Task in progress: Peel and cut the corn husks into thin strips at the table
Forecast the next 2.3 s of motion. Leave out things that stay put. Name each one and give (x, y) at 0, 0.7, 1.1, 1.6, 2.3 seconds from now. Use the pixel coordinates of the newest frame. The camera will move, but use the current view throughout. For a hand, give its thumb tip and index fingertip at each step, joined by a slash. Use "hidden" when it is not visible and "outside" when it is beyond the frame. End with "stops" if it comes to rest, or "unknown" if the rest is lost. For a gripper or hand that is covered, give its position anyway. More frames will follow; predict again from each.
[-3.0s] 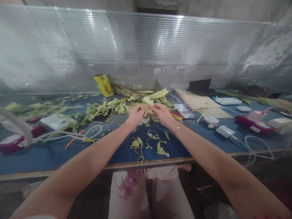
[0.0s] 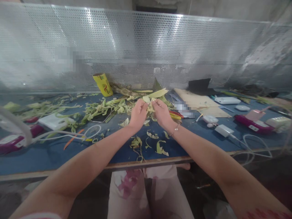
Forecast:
left hand: (146, 104)/(144, 108) (144, 104)/(142, 108) (146, 105)/(143, 109) (147, 105)/(145, 109) (153, 110)/(150, 109)

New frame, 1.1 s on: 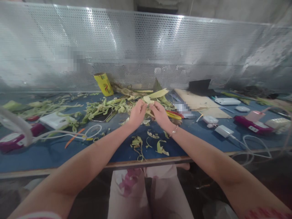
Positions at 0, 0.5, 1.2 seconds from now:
left hand: (147, 105)/(144, 109) (148, 105)/(146, 109) (153, 110)/(151, 109)
right hand: (149, 103)/(153, 110) (153, 101)/(155, 108) (154, 100)/(156, 104)

